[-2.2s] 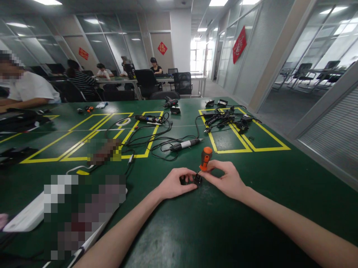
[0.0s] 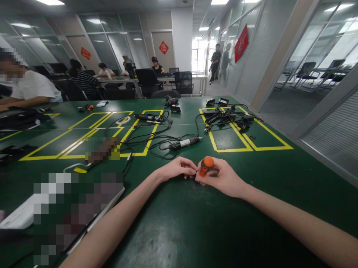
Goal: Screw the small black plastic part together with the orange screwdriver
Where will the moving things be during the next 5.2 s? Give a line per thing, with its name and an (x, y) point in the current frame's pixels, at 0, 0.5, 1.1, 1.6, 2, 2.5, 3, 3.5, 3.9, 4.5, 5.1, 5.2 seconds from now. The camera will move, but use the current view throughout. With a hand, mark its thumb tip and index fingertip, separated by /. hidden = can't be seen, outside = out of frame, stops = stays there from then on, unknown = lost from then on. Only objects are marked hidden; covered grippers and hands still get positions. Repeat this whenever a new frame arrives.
orange-handled screwdriver: (204, 171) (202, 164) (203, 166) (206, 165) (204, 163) (207, 164) (209, 163) (205, 162) (207, 162) (204, 161) (205, 163) (208, 165)
right hand: (194, 180)/(196, 175) (196, 175)/(196, 170) (196, 178)/(197, 173) (197, 177)/(200, 174) (198, 173)/(196, 167) (200, 171)/(192, 163) (200, 171)/(194, 165) (195, 168)/(192, 163) (195, 167)/(193, 165) stops

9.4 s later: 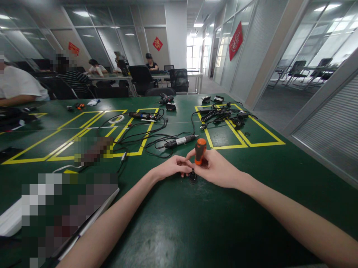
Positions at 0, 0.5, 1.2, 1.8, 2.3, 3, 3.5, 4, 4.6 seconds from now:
left hand: (193, 172)/(193, 172) (193, 172)/(192, 173) (193, 172)/(193, 172) (193, 172)/(194, 173) (193, 172)/(195, 173) (192, 173)/(192, 172) (192, 178)/(196, 173) (190, 185)/(194, 177) (192, 168)/(195, 167)
right hand: (191, 167)/(186, 165) (191, 166)/(188, 164) (190, 172)/(190, 162) (193, 171)/(191, 161) (193, 162)/(191, 159) (197, 169)/(189, 143) (200, 155)/(192, 142) (204, 151)/(196, 147) (200, 138)/(199, 153)

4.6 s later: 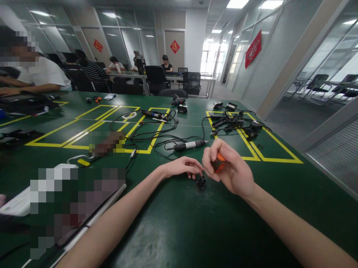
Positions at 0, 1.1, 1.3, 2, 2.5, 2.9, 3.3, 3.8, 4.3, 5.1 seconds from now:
orange-handled screwdriver: (216, 164) (223, 163) (220, 156) (225, 159) (225, 161) (222, 161) (222, 164) (221, 163) (220, 162) (223, 166)
left hand: (201, 175)/(203, 174) (201, 169)/(200, 171) (202, 169)/(199, 171) (203, 174)/(204, 178) (204, 179)/(206, 180) (203, 178)/(205, 182) (203, 179)/(205, 182) (203, 179)/(207, 184) (205, 184)/(209, 189) (206, 180)/(208, 190)
right hand: (220, 148)/(218, 163) (223, 146)/(223, 167) (221, 145)/(222, 162) (224, 143)/(226, 167) (221, 145)/(226, 166) (219, 148)/(222, 165) (221, 151)/(220, 165) (219, 147)/(219, 167) (215, 150)/(218, 167) (219, 151)/(222, 168)

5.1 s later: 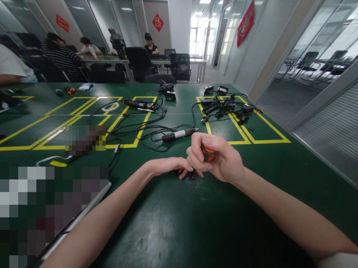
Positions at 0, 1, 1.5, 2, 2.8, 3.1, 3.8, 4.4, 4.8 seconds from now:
orange-handled screwdriver: (206, 156) (204, 150) (208, 151) (204, 148) (203, 151) (204, 152) (202, 152) (206, 151) (205, 152)
left hand: (195, 169)/(199, 178) (189, 178)/(198, 171) (189, 174)/(195, 170) (189, 181)/(194, 171) (188, 183)/(190, 171) (186, 182)/(192, 171) (195, 169)/(194, 173) stops
right hand: (201, 139)/(206, 158) (200, 129)/(203, 155) (204, 129)/(209, 160) (202, 123)/(203, 154) (204, 136)/(203, 147) (202, 129)/(200, 158) (202, 134)/(203, 149) (204, 133)/(207, 154) (204, 137)/(205, 149)

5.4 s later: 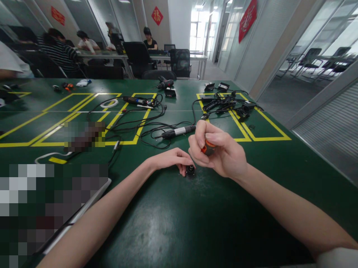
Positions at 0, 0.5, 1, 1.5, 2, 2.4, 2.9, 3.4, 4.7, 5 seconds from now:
left hand: (195, 165)/(192, 170) (195, 164)/(195, 168) (195, 164)/(195, 168) (194, 165)/(195, 168) (194, 166)/(194, 169) (194, 167)/(192, 169) (195, 164)/(194, 170) (194, 165)/(194, 169) (177, 173)/(190, 165) (180, 177)/(183, 175)
right hand: (205, 134)/(207, 145) (207, 129)/(205, 144) (205, 126)/(205, 150) (203, 129)/(203, 145) (204, 126)/(206, 153) (204, 129)/(205, 150) (208, 123)/(208, 153) (206, 123)/(210, 151) (194, 168)/(201, 165) (198, 161)/(198, 157)

